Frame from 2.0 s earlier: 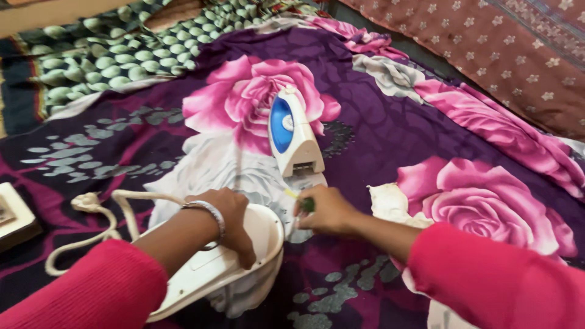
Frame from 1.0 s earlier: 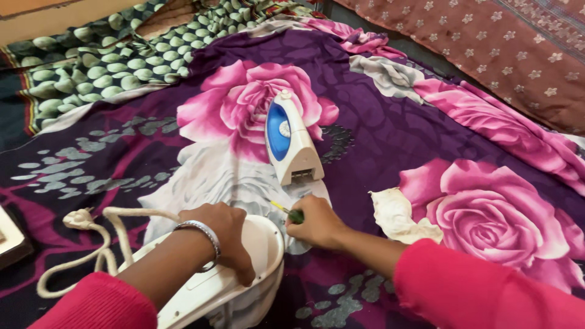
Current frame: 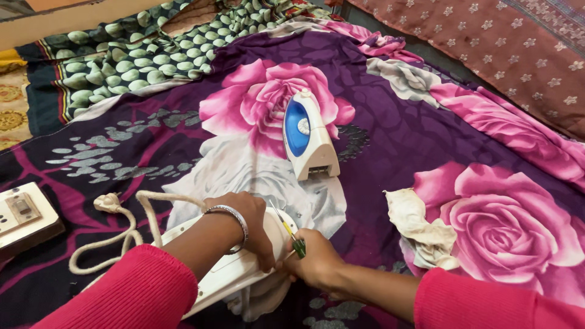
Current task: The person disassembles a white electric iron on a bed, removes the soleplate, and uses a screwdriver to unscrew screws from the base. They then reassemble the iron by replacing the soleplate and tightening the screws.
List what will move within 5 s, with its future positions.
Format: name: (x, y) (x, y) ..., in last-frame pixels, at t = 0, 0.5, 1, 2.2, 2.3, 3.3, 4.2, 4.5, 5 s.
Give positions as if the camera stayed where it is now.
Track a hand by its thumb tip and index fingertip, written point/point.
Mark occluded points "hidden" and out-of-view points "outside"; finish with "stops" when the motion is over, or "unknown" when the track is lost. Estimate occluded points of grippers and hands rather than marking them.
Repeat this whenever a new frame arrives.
white plastic iron base with cord: (227, 267) (224, 261) (230, 277) (232, 288) stops
green and yellow screwdriver: (294, 239) (300, 239) (347, 249) (324, 255) (323, 257) hidden hidden hidden hidden
left hand: (262, 274)/(248, 229) (248, 281)/(257, 212) (278, 275)/(248, 236) (286, 287)/(249, 232) stops
right hand: (279, 264)/(287, 254) (278, 266)/(299, 253) (354, 259)/(345, 239) (340, 263)/(332, 255) (344, 267)/(326, 254) (326, 262)/(324, 258) (325, 265)/(315, 249) (333, 281)/(333, 277) (336, 282)/(334, 268)

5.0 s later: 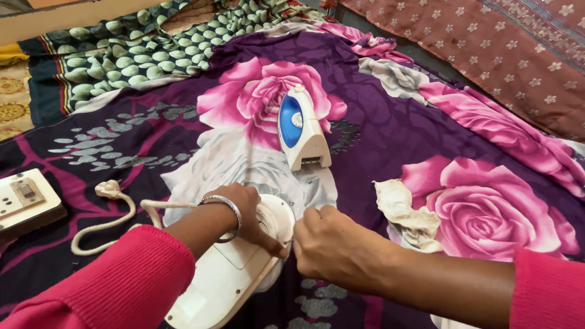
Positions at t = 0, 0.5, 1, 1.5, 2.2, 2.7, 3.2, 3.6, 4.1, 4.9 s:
green and yellow screwdriver: hidden (305, 241) (303, 237) (302, 232) (318, 235) hidden hidden hidden (302, 239) (305, 249)
right hand: (325, 254)/(323, 242) (314, 253)/(309, 233) (316, 256)/(316, 252) (323, 242)/(327, 233) (331, 242)/(326, 220) (303, 248)/(303, 243) (305, 249)/(299, 240) (305, 258)/(302, 246) (328, 248)/(322, 236) (308, 258)/(312, 241)

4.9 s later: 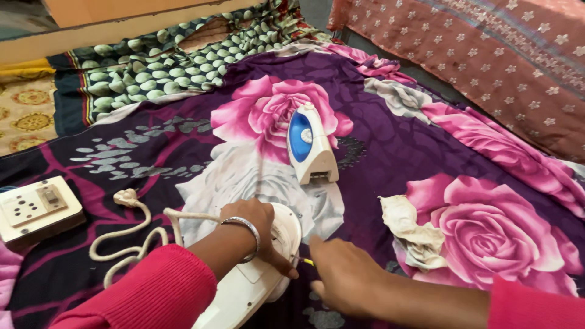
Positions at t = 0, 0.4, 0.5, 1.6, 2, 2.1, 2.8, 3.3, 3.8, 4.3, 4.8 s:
white plastic iron base with cord: (242, 273) (244, 269) (244, 269) (246, 267) (245, 267) (246, 266) (244, 267) (246, 265) stops
green and yellow screwdriver: (314, 263) (308, 259) (304, 257) (315, 248) (305, 248) (304, 247) (308, 248) (307, 244) (303, 247) (310, 243) (311, 242)
right hand: (316, 272)/(320, 255) (328, 273)/(321, 253) (324, 275)/(322, 265) (316, 241)/(334, 239) (334, 264)/(325, 251) (332, 258)/(329, 251) (323, 256)/(317, 240) (318, 246)/(322, 245) (328, 257)/(319, 241) (310, 235)/(326, 226) (319, 256)/(322, 248)

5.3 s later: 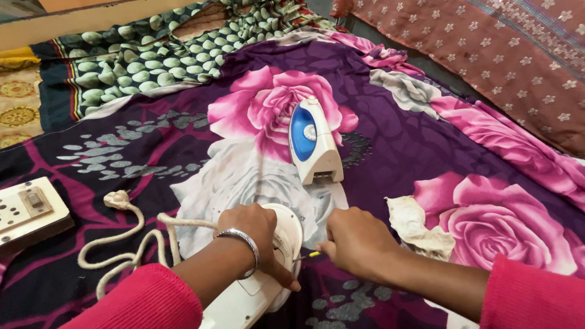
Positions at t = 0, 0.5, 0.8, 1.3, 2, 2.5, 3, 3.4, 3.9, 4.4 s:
white plastic iron base with cord: (248, 276) (244, 283) (245, 278) (243, 277) (243, 260) (251, 245) (237, 245) (233, 261) (245, 275) (248, 267)
green and yellow screwdriver: (319, 253) (305, 265) (302, 260) (304, 263) (343, 225) (327, 212) (313, 215) (336, 232) (344, 223) (308, 203)
left hand: (293, 296)/(255, 238) (293, 297)/(254, 238) (293, 298)/(253, 239) (290, 298)/(253, 241) (255, 250)/(260, 214) (253, 231)/(268, 204) (244, 239)/(256, 200) (274, 261)/(241, 221) (277, 290)/(255, 231) (294, 272)/(247, 238)
right hand: (320, 249)/(337, 247) (330, 278)/(331, 273) (325, 267)/(332, 266) (305, 268)/(313, 263) (340, 217)/(339, 232) (302, 228)/(301, 224) (291, 235)/(292, 232) (332, 239)/(333, 232) (341, 228)/(347, 220) (299, 212)/(305, 210)

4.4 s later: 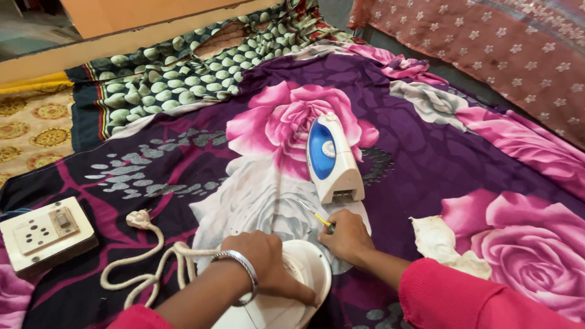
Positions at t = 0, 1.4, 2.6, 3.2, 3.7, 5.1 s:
green and yellow screwdriver: (328, 225) (328, 258) (327, 266) (328, 265) (330, 266) (355, 267)
left hand: (315, 306)/(265, 264) outside/(298, 256) outside/(298, 258) outside/(298, 260) outside/(298, 259) outside/(296, 263)
right hand: (319, 234)/(325, 232) (320, 287)/(326, 279) (319, 291)/(323, 287) (315, 285)/(323, 291) (316, 283)/(320, 289) (379, 269)/(363, 262)

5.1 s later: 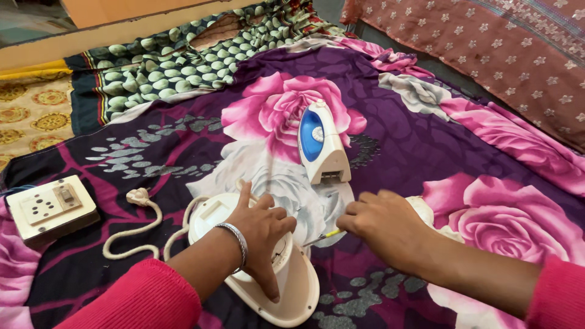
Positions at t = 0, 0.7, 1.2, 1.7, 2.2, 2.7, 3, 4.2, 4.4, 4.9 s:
green and yellow screwdriver: (338, 231) (323, 234) (309, 241) (305, 226) (301, 240) (301, 245) (304, 232) (302, 230) (299, 234) (299, 238)
left hand: (268, 303)/(285, 230) (267, 304)/(285, 230) (285, 299)/(284, 224) (325, 246)/(298, 230) (308, 238)/(295, 239) (297, 238)/(285, 234) (308, 239)/(296, 233) (296, 233)/(301, 228) (310, 243)/(300, 226) (300, 234)/(297, 231)
right hand: (359, 232)/(345, 227) (339, 229)/(336, 230) (318, 230)/(316, 225) (316, 228)/(303, 214) (292, 227)/(304, 213) (298, 237)/(285, 213) (305, 224)/(298, 216) (306, 216)/(304, 210) (288, 228)/(301, 209) (293, 229)/(292, 210)

